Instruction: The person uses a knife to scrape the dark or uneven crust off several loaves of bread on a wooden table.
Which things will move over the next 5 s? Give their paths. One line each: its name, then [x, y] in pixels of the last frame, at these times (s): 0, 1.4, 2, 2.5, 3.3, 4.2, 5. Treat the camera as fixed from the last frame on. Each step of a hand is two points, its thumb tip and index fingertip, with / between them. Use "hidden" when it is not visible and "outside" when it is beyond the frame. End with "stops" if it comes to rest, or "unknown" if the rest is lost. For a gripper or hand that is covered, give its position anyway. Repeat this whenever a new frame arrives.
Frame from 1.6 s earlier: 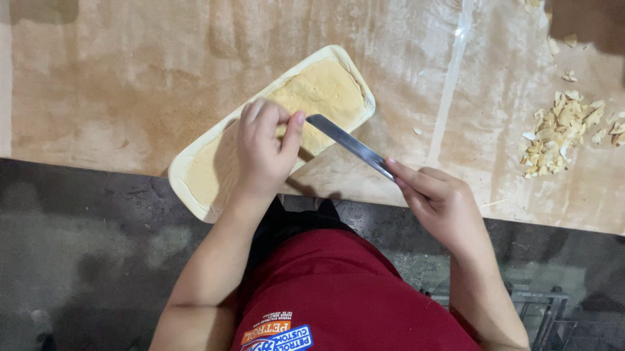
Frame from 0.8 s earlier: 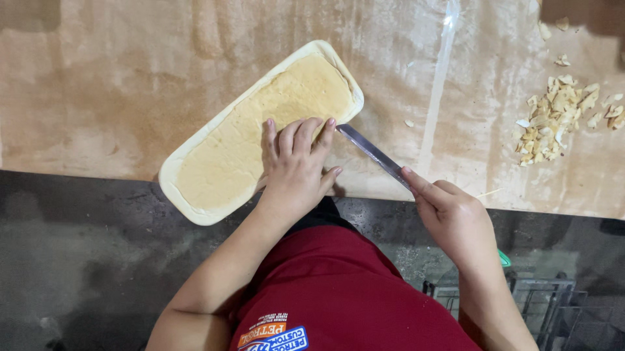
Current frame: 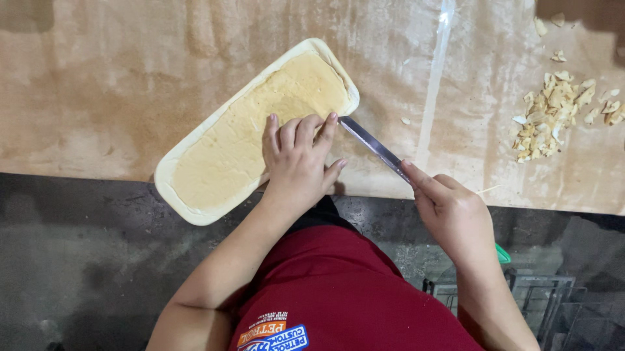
long pale bread loaf: [257, 131] [270, 121] [241, 144] [232, 140] [237, 135] [237, 130] [232, 135]
knife with green and yellow handle: [408, 176] [401, 64] [354, 106] [329, 111] [334, 104] [362, 79] [342, 68]
left hand: [342, 166]/[332, 118] [248, 199]/[202, 129] [191, 132]/[156, 101] [163, 137]/[140, 111] [163, 135]/[140, 110] [160, 134]/[135, 108] [166, 138]/[141, 113]
right hand: [416, 188]/[404, 163] [399, 87]/[402, 78] [373, 121]/[359, 101] [342, 121]/[319, 110] [339, 115]/[324, 104] [365, 93]/[354, 79] [315, 85]/[313, 77]

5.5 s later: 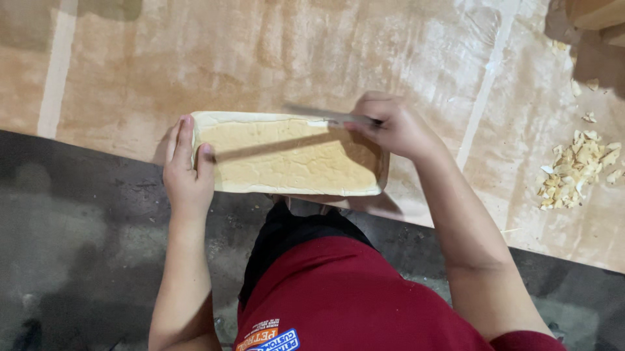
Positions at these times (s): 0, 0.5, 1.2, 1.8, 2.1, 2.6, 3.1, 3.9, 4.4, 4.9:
long pale bread loaf: [289, 154] [294, 163] [300, 157] [300, 157] [300, 157] [304, 149] [308, 146] [300, 143] [315, 139] [321, 140]
knife with green and yellow handle: [352, 119] [442, 125] [446, 157] [449, 192] [433, 176] [399, 198] [410, 201] [407, 205] [355, 195] [345, 192]
left hand: [207, 145]/[189, 118] [261, 133]/[245, 102] [268, 149]/[222, 122] [375, 201]/[373, 161] [209, 141]/[166, 121] [340, 169]/[321, 123] [341, 161]/[328, 126] [342, 169]/[327, 133] [255, 182]/[217, 146] [302, 167]/[281, 131]
right hand: [358, 130]/[356, 125] [460, 136]/[461, 128] outside [430, 181]/[430, 158] [424, 179]/[424, 168] [403, 187]/[392, 163] [400, 191]/[391, 167] [402, 199]/[390, 174] [366, 190]/[351, 168] [362, 187]/[345, 163]

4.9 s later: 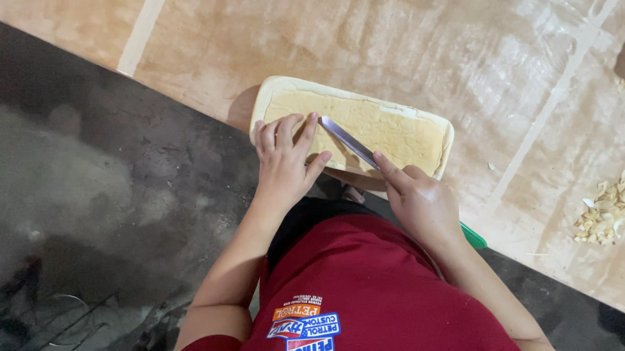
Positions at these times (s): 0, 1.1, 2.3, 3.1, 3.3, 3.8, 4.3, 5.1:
long pale bread loaf: [352, 130] [325, 139] [558, 194] [556, 190] [548, 189] [539, 180] [483, 178] [366, 133]
knife with green and yellow handle: [387, 172] [515, 161] [537, 137] stops
bunch of crust shavings: [603, 214] [603, 214] [598, 198] [565, 168] [570, 172] [512, 159] [527, 162] [583, 178]
left hand: [328, 155]/[313, 117] [231, 102]/[220, 73] [451, 231]/[553, 157] [452, 226]/[534, 157] [446, 223]/[525, 157] [435, 226]/[499, 160] [390, 222]/[426, 155] [291, 170]/[301, 106]
right hand: [388, 180]/[374, 154] [476, 176]/[480, 157] [585, 170]/[569, 165] [501, 132]/[502, 133] [501, 129]/[502, 129] [473, 138]/[479, 133] [499, 141]/[505, 135] [481, 161]/[514, 154]

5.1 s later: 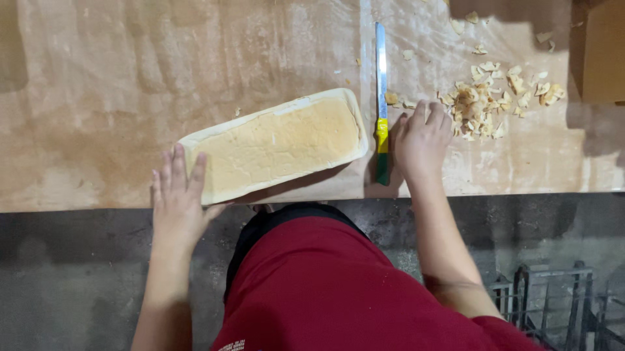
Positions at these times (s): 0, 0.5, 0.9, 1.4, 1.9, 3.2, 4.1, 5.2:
long pale bread loaf: [273, 146] [266, 139] [275, 142] [275, 141] [277, 145] [262, 137] [240, 130] [253, 125]
knife with green and yellow handle: [382, 105] [434, 112] [361, 164] [373, 164] [413, 136] [376, 65] [361, 99] [379, 52]
left hand: [227, 207]/[203, 152] [225, 203]/[170, 138] [228, 178]/[177, 130] [231, 181]/[181, 135] [226, 206]/[173, 138] [187, 163]/[167, 147] [210, 210]/[156, 163] [241, 210]/[176, 164]
right hand: [395, 120]/[417, 100] [413, 155]/[419, 130] [371, 200]/[372, 170] [387, 196]/[382, 165] [416, 172]/[423, 146] [372, 84]/[367, 74] [381, 113]/[379, 95] [387, 67]/[388, 50]

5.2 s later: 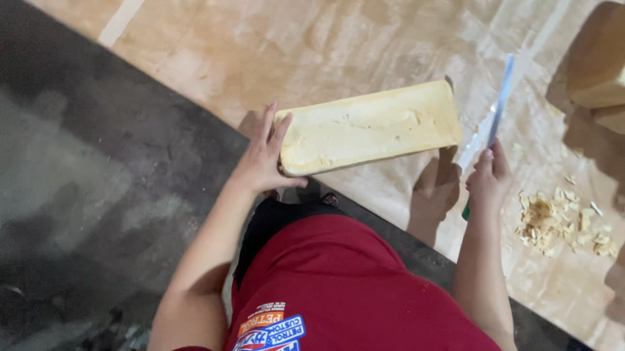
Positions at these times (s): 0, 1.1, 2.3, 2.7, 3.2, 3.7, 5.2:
long pale bread loaf: [367, 128] [387, 145] [381, 93] outside outside outside hidden
knife with green and yellow handle: [491, 139] [506, 148] [506, 148] [506, 148] [506, 148] [506, 148] [410, 191]
left hand: [297, 188]/[281, 114] [310, 209]/[287, 131] [317, 139]/[291, 86] outside outside outside [356, 169]/[368, 164]
right hand: [486, 153]/[492, 141] [340, 166]/[342, 160] [506, 68]/[468, 59] outside outside [305, 68]/[305, 48] [419, 184]/[425, 179]

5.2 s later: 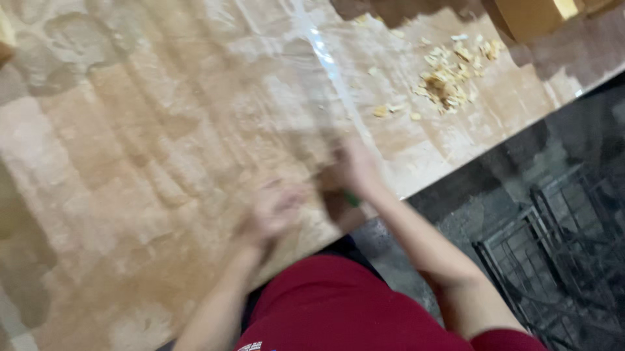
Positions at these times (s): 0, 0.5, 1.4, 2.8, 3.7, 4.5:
knife with green and yellow handle: [337, 171] [332, 96] [303, 217] [372, 109] [363, 104] [331, 153]
golden bread loaf: hidden hidden hidden [493, 10] [301, 168] [304, 168]
left hand: [290, 203]/[292, 191] [97, 274]/[62, 278] [198, 143]/[100, 125] [300, 186]/[295, 157] [307, 206]/[261, 147] [308, 203]/[267, 149]
right hand: [338, 154]/[338, 146] [339, 107]/[342, 110] [330, 208]/[321, 202] unknown

